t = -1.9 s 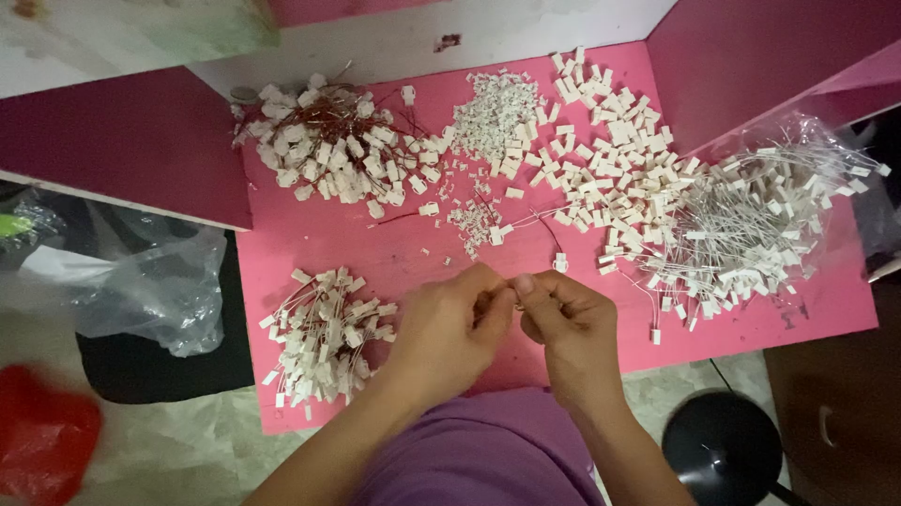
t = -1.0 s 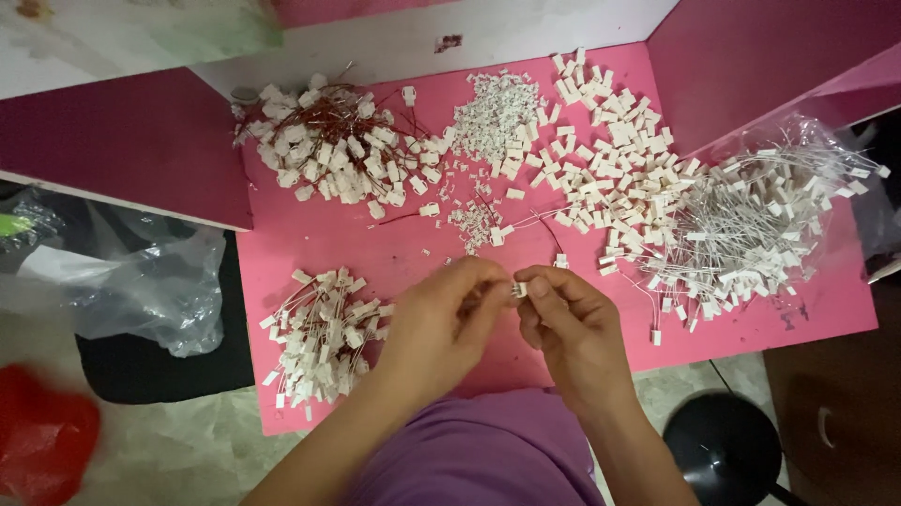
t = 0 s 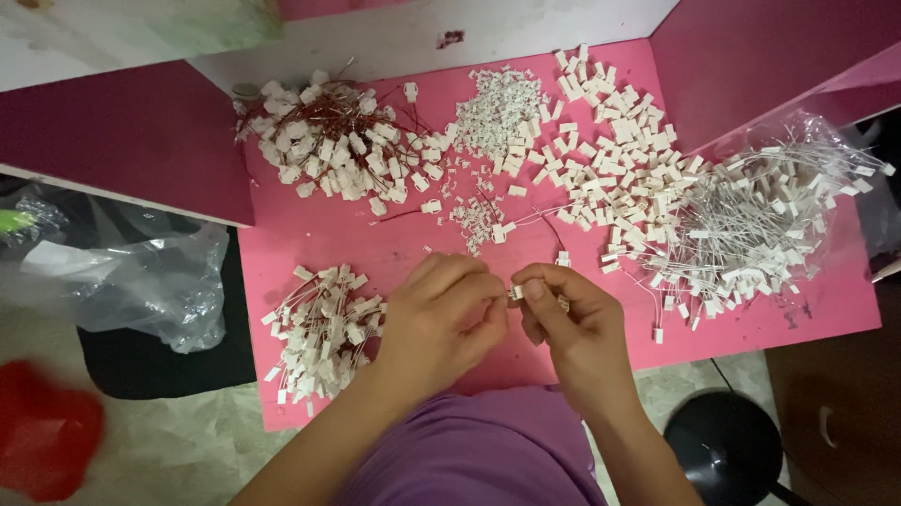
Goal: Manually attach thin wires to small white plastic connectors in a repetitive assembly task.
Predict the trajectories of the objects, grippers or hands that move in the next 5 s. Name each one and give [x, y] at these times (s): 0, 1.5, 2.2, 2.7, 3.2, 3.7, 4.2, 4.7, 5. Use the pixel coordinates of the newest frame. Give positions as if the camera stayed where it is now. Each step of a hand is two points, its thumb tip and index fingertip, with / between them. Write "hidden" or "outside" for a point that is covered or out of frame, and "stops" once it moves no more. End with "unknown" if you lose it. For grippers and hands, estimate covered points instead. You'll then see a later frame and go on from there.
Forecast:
white connector with attached wires and plugs: [515, 292] [503, 301] [503, 319] [483, 317] [502, 318] [508, 297] [513, 294] [432, 318] hidden
left hand: [499, 300]/[495, 291] [491, 315]/[489, 303] [454, 240]/[463, 231] [491, 281]/[510, 270] [510, 295]/[519, 276] [506, 313]/[514, 285] [507, 310]/[506, 286] [422, 328]/[426, 310] [392, 244]/[392, 237]
right hand: [532, 285]/[518, 280] [519, 289]/[499, 293] [535, 295]/[522, 304] [511, 288]/[498, 294] [524, 289]/[507, 302] [541, 283]/[526, 288] [540, 286]/[530, 290] [497, 319]/[491, 319] [532, 292]/[520, 300]

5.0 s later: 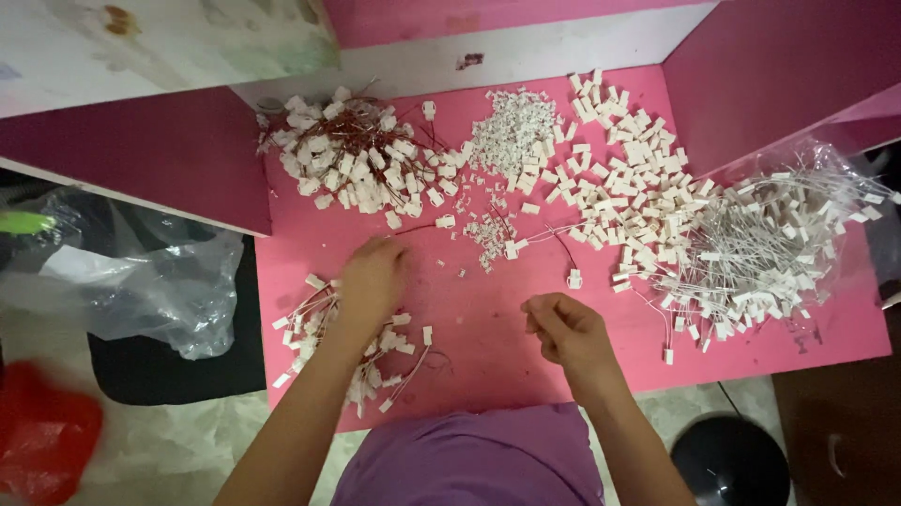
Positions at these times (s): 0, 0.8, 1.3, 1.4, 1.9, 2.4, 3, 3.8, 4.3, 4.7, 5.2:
red wire with white plug: [431, 225] [505, 300] [495, 332] [528, 299] [494, 355] [488, 361] [473, 356] [486, 373] [476, 382] [470, 376] [486, 305]
white rectangular connector housing: hidden hidden hidden hidden hidden hidden [533, 319] [543, 303] [525, 319] [514, 319] [536, 306]
left hand: [400, 256]/[400, 249] [472, 282]/[474, 266] [511, 307]/[513, 303] [522, 315]/[520, 316] [522, 320]/[529, 328] [520, 324]/[524, 333] [490, 324]/[493, 334] [508, 338]/[503, 348] [498, 328]/[497, 339] [505, 323]/[496, 338] [462, 281]/[465, 278]
right hand: [538, 304]/[525, 312] [521, 300]/[501, 308] [558, 286]/[539, 272] [552, 287]/[538, 279] [550, 295]/[540, 292] [543, 295]/[528, 296] [539, 323]/[516, 282] [552, 309]/[551, 282] [535, 323]/[529, 309] [533, 322]/[524, 300] [541, 314]/[534, 295]

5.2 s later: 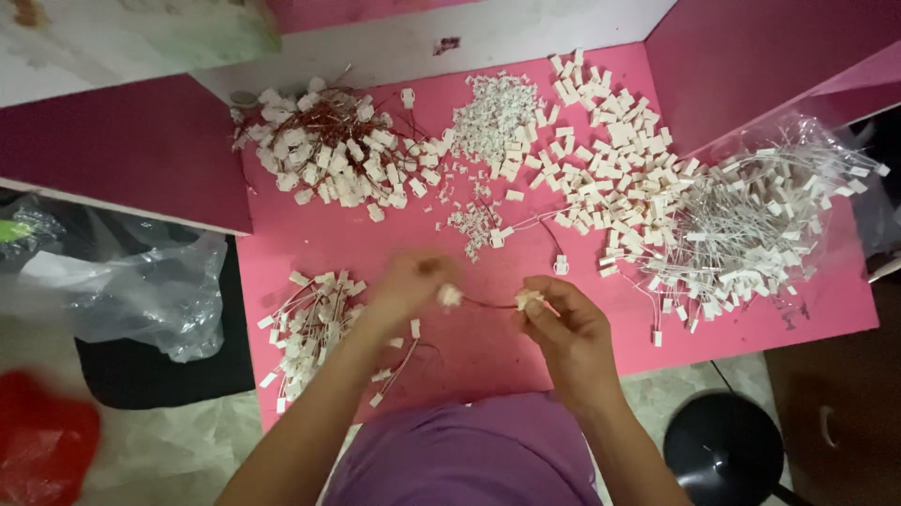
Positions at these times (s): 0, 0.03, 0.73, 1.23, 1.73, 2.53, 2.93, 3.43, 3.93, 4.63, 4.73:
red wire with white plug: [474, 301] [481, 303] [474, 324] [469, 339] [481, 307] [495, 327] [501, 335] [518, 265] [490, 319] [513, 327] [503, 363]
white rectangular connector housing: [528, 299] [532, 301] [499, 302] [514, 314] [516, 298] [515, 310] [534, 317] [556, 264] [522, 301] [540, 312] [543, 313]
white wire pair with plug: [510, 232] [510, 232] [510, 232] [510, 232] [510, 232] [510, 232] [526, 218] [518, 209] [519, 253] [488, 309] [469, 348]
left hand: [453, 275]/[457, 272] [443, 260]/[445, 255] [493, 282]/[484, 278] [504, 302]/[511, 278] [504, 314]/[509, 287] [501, 323]/[508, 305] [516, 228]/[508, 215] [512, 210]/[514, 216] [500, 275]/[508, 243] [503, 293]/[515, 291] [507, 307]/[520, 304]
right hand: [533, 308]/[525, 289] [538, 306]/[531, 285] [505, 276]/[489, 286] [524, 295]/[506, 292] [535, 293]/[511, 283] [530, 307]/[519, 307] [540, 307]/[527, 308] [558, 253]/[558, 244] [518, 282]/[500, 274] [539, 285]/[524, 264] [540, 285]/[524, 271]

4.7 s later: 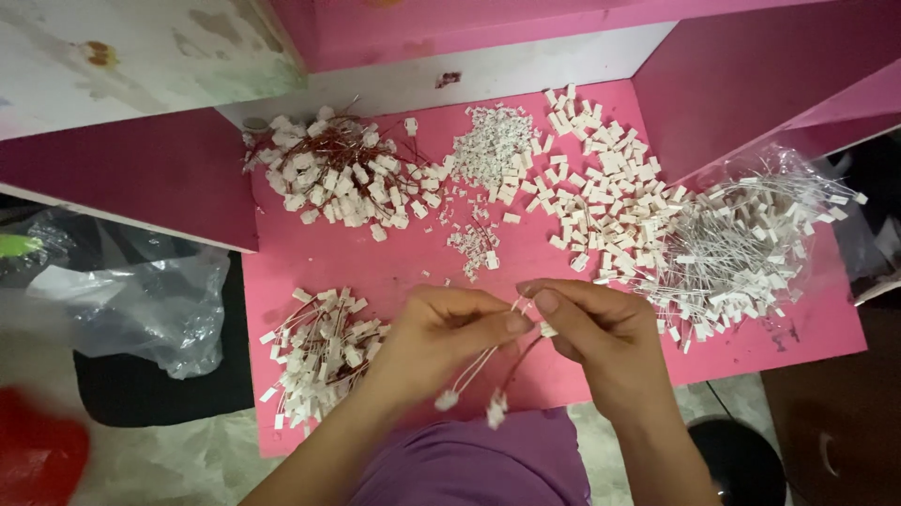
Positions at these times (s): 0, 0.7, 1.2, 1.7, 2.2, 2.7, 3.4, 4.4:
red wire with white plug: [510, 377] [497, 367] hidden hidden hidden hidden hidden [457, 357]
white rectangular connector housing: [548, 329] [535, 333] [533, 319] [534, 327] [526, 318] [521, 313] [503, 315] [490, 343]
white wire pair with plug: [476, 363] [429, 401] [412, 401] [410, 395] [409, 399] hidden hidden [442, 365]
left hand: [514, 322]/[526, 320] [510, 329]/[517, 342] [497, 343]/[496, 354] [491, 342]/[489, 355] [498, 340]/[490, 351] [489, 327]/[488, 335] [490, 323]/[486, 325] [436, 261]/[436, 258]
right hand: [544, 302]/[529, 289] [530, 307]/[524, 309] [550, 314]/[529, 307] [552, 320]/[530, 312] [520, 323]/[504, 310] [511, 316]/[499, 301] [513, 313]/[500, 302] [500, 331]/[489, 333]

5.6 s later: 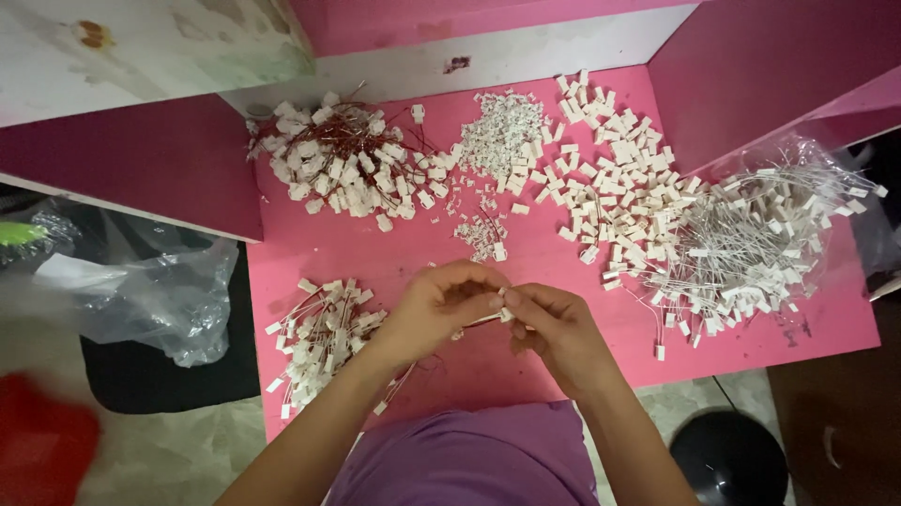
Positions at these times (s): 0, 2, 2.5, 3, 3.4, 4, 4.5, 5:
bundle of red wires with white plugs: hidden [320, 145] [380, 139] [395, 160] [546, 109] stops
red wire with white plug: hidden hidden hidden hidden hidden [448, 306] [501, 271] [521, 265]
left hand: [496, 301]/[507, 290] [331, 193]/[317, 171] [406, 192]/[389, 155] [416, 209]/[406, 189] [378, 162]/[376, 157] [443, 312]/[449, 295] [496, 279]/[503, 263] [518, 270]/[528, 258]
right hand: [515, 296]/[501, 304] [360, 51]/[357, 61] unknown

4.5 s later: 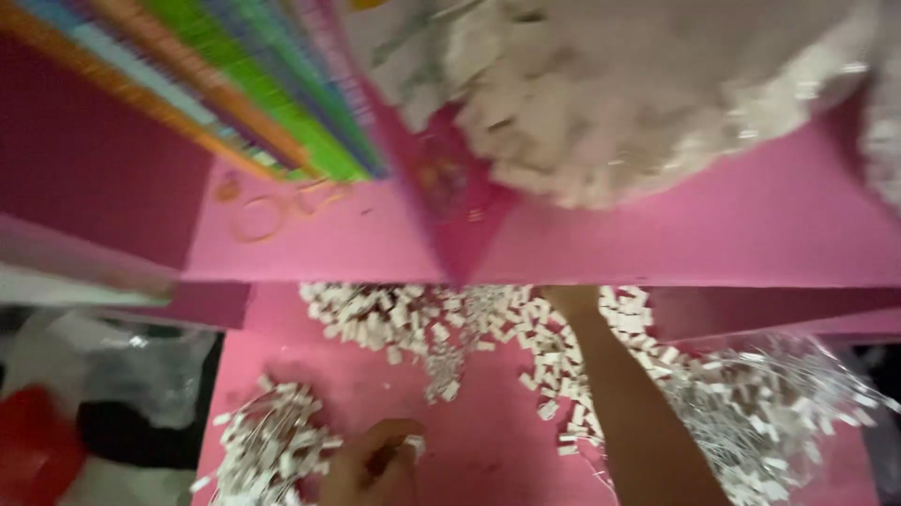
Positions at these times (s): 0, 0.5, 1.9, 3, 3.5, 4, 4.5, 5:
red wire with white plug: [412, 447] [431, 435] [498, 409] outside [526, 503] outside outside hidden
handful of white connector housings: hidden hidden [525, 452] hidden [603, 492] outside outside [587, 502]
left hand: [407, 458]/[413, 437] [429, 441]/[437, 424] [489, 417]/[486, 408] [594, 494]/[597, 495] [555, 462]/[560, 468] [546, 473]/[548, 485] [547, 485]/[548, 498] [544, 491]/[538, 500]
right hand: [546, 265]/[560, 254] [539, 235]/[558, 258] [526, 402]/[506, 418] [617, 470]/[599, 465] [625, 442]/[576, 436] [597, 470]/[565, 439] [586, 464]/[568, 448] [573, 448]/[558, 449]

